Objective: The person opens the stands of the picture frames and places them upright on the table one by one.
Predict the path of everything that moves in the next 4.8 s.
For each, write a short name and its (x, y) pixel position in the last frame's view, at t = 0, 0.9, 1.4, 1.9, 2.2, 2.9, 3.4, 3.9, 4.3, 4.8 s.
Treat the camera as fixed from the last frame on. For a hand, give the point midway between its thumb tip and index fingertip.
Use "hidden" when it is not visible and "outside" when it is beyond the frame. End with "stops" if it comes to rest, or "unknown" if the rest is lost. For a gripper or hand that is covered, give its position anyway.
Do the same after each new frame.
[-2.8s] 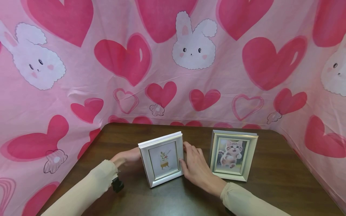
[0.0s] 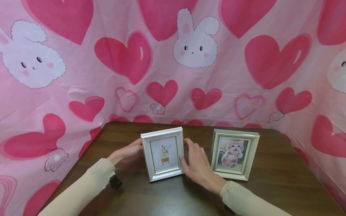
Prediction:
left hand: (154, 145) (146, 162) (147, 162) (146, 161) (146, 160) (147, 158) (147, 156) stops

